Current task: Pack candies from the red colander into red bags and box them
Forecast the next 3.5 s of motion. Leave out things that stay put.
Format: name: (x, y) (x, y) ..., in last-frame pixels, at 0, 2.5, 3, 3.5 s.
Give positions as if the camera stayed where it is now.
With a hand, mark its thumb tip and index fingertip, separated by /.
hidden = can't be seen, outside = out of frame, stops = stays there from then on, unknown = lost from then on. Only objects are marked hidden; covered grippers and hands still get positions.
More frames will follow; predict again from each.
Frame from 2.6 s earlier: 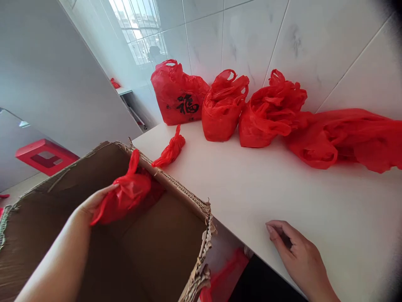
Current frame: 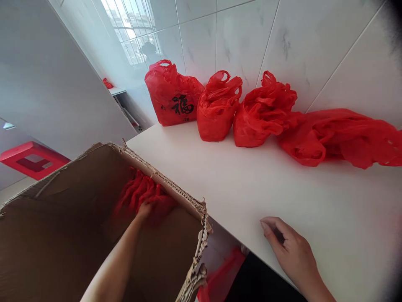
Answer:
left hand: (160, 200)/(160, 199) outside outside (356, 148)/(347, 134)

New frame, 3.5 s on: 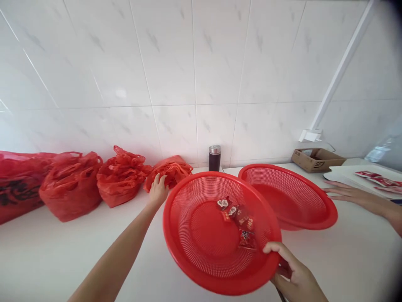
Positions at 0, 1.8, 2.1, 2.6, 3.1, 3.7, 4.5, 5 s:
red plastic colander: (221, 232) (232, 201) stops
red plastic bag: (165, 174) (181, 261) (182, 261) (159, 250) (146, 284) (183, 287) (183, 298) (180, 277)
red plastic bag: hidden (164, 177) (164, 206) stops
left hand: (170, 184)/(167, 177) (178, 185)/(178, 182) (174, 203)/(175, 199) (116, 241)/(118, 244) (123, 270)/(126, 270) (148, 277)/(151, 259) (152, 276)/(155, 234) (140, 273)/(145, 261)
right hand: (263, 263)/(263, 253) (195, 283)/(190, 276) (201, 270)/(191, 265) (209, 263)/(200, 247) (156, 288)/(149, 288) outside/(198, 259) (210, 301)/(202, 258) (218, 280)/(204, 253)

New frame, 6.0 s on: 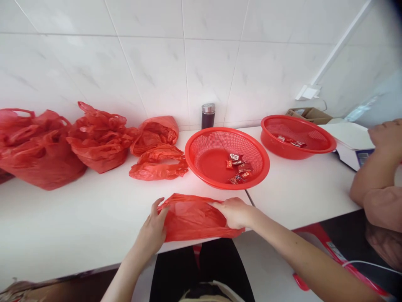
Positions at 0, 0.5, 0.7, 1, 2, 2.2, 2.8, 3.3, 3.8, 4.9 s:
red plastic bag: (195, 219) (201, 226) (211, 231) (209, 226) (207, 210) (208, 210) (208, 208) (204, 214) (211, 206) (183, 205)
handful of red wrapped candies: (244, 170) (244, 170) (242, 168) (238, 166) (208, 199) (210, 195) (210, 195) (210, 195) (210, 195) hidden
small bunch of wrapped candies: (233, 175) (233, 175) (233, 175) (233, 175) (233, 175) (233, 175) (235, 169) (196, 201) (200, 204) hidden
red and white wrapped candy: (235, 157) (235, 157) (235, 157) (235, 157) (235, 157) (235, 157) (235, 157) (235, 157) (244, 157) hidden
left hand: (157, 227)/(172, 207) (166, 228)/(181, 204) (173, 224)/(184, 199) (173, 220)/(180, 198) (185, 213)/(184, 189) (179, 215)/(181, 188) (175, 208)/(168, 192) (175, 206)/(172, 211) (165, 204)/(162, 202) (98, 177)/(109, 163)
right hand: (234, 226)/(210, 204) (236, 215)/(218, 194) (237, 166)/(230, 157) (282, 151)/(276, 148) (211, 210)/(201, 200) (211, 188)/(200, 173) (239, 175)/(236, 170) (192, 210)/(190, 196) (240, 162)/(240, 158) unknown

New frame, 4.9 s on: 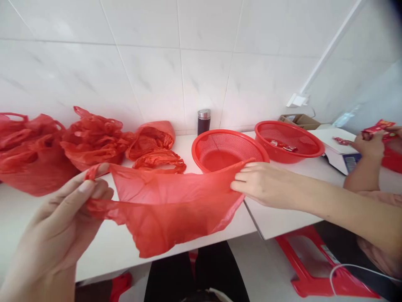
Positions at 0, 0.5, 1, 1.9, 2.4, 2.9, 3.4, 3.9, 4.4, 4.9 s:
red plastic bag: (176, 210) (168, 219) (170, 261) (179, 224) (181, 236) (174, 227) (173, 222) (176, 217) (173, 218) (176, 210)
left hand: (90, 183)/(102, 168) (93, 194)/(93, 207) (192, 209)/(191, 203) (170, 208)/(179, 210) (169, 213)/(182, 198) (135, 231)/(145, 228) (153, 207)/(157, 210) (155, 203)/(159, 213) (154, 200)/(159, 204) (157, 199)/(160, 201)

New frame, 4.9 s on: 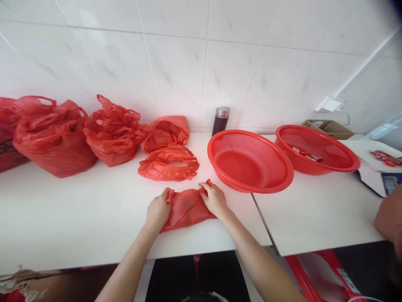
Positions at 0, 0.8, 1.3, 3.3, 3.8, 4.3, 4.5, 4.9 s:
red plastic colander: (316, 150) (316, 150) (316, 150) (319, 149) (360, 132) (258, 187) (246, 174) (246, 166)
red plastic colander: (250, 161) (250, 161) (250, 161) (250, 161) (279, 153) (311, 156) stops
red plastic bag: (187, 209) (182, 225) (188, 234) hidden hidden (3, 224) stops
red plastic bag: (168, 168) (168, 168) (168, 168) (168, 168) (168, 168) (159, 176) (155, 181) (157, 217)
left hand: (169, 196)/(172, 198) (143, 209)/(143, 221) (143, 209)/(139, 199) (214, 174)/(207, 166) (242, 167)/(242, 159) unknown
right hand: (203, 193)/(199, 185) (208, 208)/(215, 220) (211, 213)/(219, 226) (309, 167)/(321, 164) (361, 165)/(375, 163) (304, 212)/(304, 204) (269, 204)/(272, 197) (250, 222)/(252, 218)

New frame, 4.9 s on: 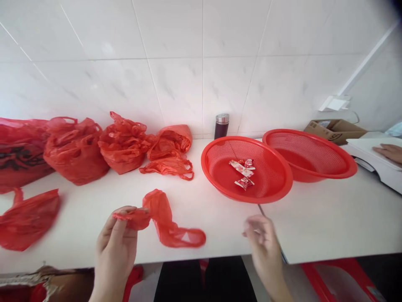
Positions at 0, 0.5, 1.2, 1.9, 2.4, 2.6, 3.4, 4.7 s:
red plastic bag: (160, 220) (164, 222) (202, 236) (210, 242) (196, 252) (198, 248) hidden (212, 229)
pink and white wrapped candies: (242, 167) (242, 167) (242, 167) (242, 167) (242, 167) (242, 167) (238, 169) (217, 221)
left hand: (127, 211)/(133, 209) (104, 237)/(108, 235) (181, 225)/(185, 221) (161, 255)/(181, 230) (151, 241)/(159, 205) (155, 238)/(161, 203) unknown
right hand: (249, 224)/(252, 220) (201, 222)/(188, 214) (207, 233)/(195, 232) (259, 237)/(240, 210) (231, 283)/(207, 253) (228, 245)/(209, 223) (241, 185)/(231, 168) (226, 180)/(220, 170)

